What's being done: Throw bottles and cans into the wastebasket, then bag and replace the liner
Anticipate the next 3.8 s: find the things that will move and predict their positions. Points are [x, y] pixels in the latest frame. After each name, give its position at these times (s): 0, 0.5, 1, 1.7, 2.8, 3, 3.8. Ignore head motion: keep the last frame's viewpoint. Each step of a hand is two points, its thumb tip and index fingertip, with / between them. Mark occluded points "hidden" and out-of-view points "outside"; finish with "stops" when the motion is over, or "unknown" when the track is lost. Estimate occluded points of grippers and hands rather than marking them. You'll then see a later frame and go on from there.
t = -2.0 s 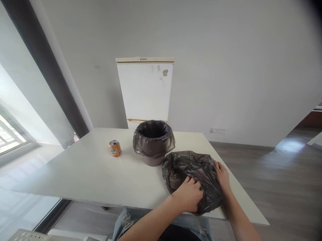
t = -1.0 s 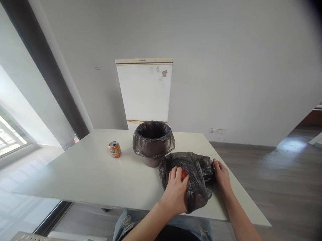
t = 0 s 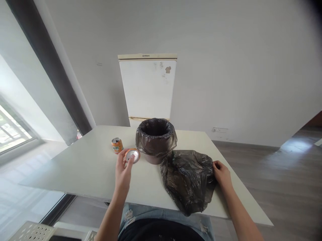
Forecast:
orange soda can: [131, 157] [105, 159] stops
left hand: [111, 157]/[108, 152] [82, 154]/[82, 159] [85, 154]/[85, 159] [83, 151]/[84, 157] [162, 175]/[167, 165] [167, 176]/[171, 175] [155, 170]/[155, 162]

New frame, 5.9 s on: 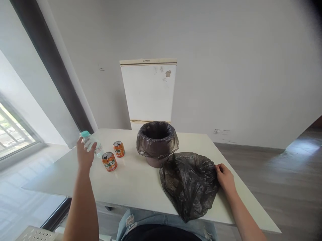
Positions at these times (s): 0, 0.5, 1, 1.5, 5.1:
loose black plastic bag: [189, 183] [189, 183] [189, 183] [189, 184] [192, 194]

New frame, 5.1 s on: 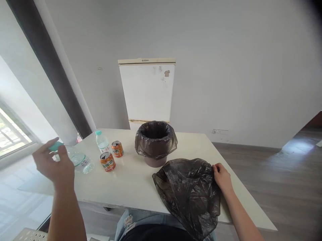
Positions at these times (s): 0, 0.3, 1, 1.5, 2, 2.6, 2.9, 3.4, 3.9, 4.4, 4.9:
clear plastic bottle with teal cap: hidden [85, 154] [90, 153] stops
right hand: [194, 166]/[195, 170] [194, 166]/[195, 170] [193, 166]/[195, 170] [194, 166]/[195, 170] [194, 166]/[195, 170] [193, 166]/[195, 170] [193, 166]/[195, 170] [193, 166]/[195, 170] [196, 165]/[199, 165] [198, 162]/[197, 165] [186, 165]/[186, 169]

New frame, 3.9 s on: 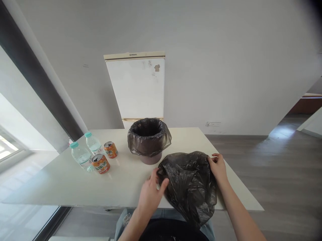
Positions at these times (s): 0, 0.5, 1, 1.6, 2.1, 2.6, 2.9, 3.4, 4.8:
loose black plastic bag: [189, 184] [185, 180] [183, 185] [178, 178] [178, 176] [151, 182] [142, 184] [177, 169] [177, 169]
left hand: [144, 180]/[140, 171] [138, 175]/[135, 170] [150, 183]/[139, 169] [123, 169]/[126, 169] [123, 169]/[120, 167] [171, 196]/[157, 163] [155, 178]/[155, 167] [135, 177]/[140, 173] [149, 175]/[149, 167]
right hand: [189, 157]/[192, 157] [191, 154]/[190, 157] [180, 158]/[180, 162] [187, 156]/[186, 155] [189, 158]/[190, 154] [166, 164]/[167, 165] [159, 167]/[158, 165] [188, 161]/[187, 161] [159, 175]/[157, 167]

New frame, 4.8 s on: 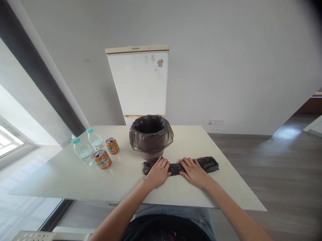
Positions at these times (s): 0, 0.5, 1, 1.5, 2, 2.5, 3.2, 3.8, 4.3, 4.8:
loose black plastic bag: [179, 167] [177, 168] [175, 170] [173, 169] [175, 169] [177, 169] [187, 168] [170, 175] [168, 176] [164, 180]
left hand: [151, 173]/[151, 165] [145, 173]/[145, 165] [188, 174]/[181, 160] [169, 173]/[163, 160] [143, 177]/[141, 163] [149, 178]/[150, 164] [152, 187]/[155, 173] [138, 181]/[143, 169] [138, 182]/[140, 171] [142, 210]/[145, 191]
right hand: [161, 173]/[159, 165] [181, 170]/[176, 159] [182, 168]/[175, 158] [181, 168]/[176, 158] [181, 169]/[176, 157] [185, 162]/[192, 161] [190, 151]/[193, 150] [150, 180]/[142, 165] [135, 204]/[134, 177] [150, 206]/[146, 186]

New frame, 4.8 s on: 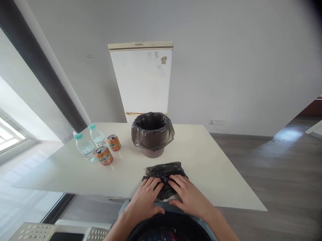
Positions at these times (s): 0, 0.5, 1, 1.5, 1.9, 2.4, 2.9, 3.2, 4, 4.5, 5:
loose black plastic bag: [165, 177] [164, 177] [164, 175] [164, 174] [162, 174] [203, 162] [216, 164] [217, 166] [221, 169] stops
small wastebasket with black liner: [152, 135] [152, 135] [152, 135] [152, 135] [152, 135] [152, 135] [152, 135] [152, 135] [153, 135] [160, 137] [160, 137]
left hand: [143, 206]/[145, 187] [132, 178]/[137, 177] [133, 171]/[136, 165] [142, 180]/[146, 167] [138, 180]/[141, 165] [133, 172]/[135, 166] [133, 171]/[135, 167] [132, 171]/[134, 167] [125, 154]/[123, 146] [126, 157]/[127, 150] [121, 155]/[121, 152]
right hand: [151, 202]/[147, 183] [156, 181]/[150, 178] [153, 168]/[150, 166] [148, 183]/[143, 169] [151, 181]/[146, 169] [191, 170]/[189, 161] [197, 171]/[206, 168] [198, 168]/[201, 163] [141, 155]/[145, 143] [150, 157]/[152, 147] [155, 153]/[152, 152]

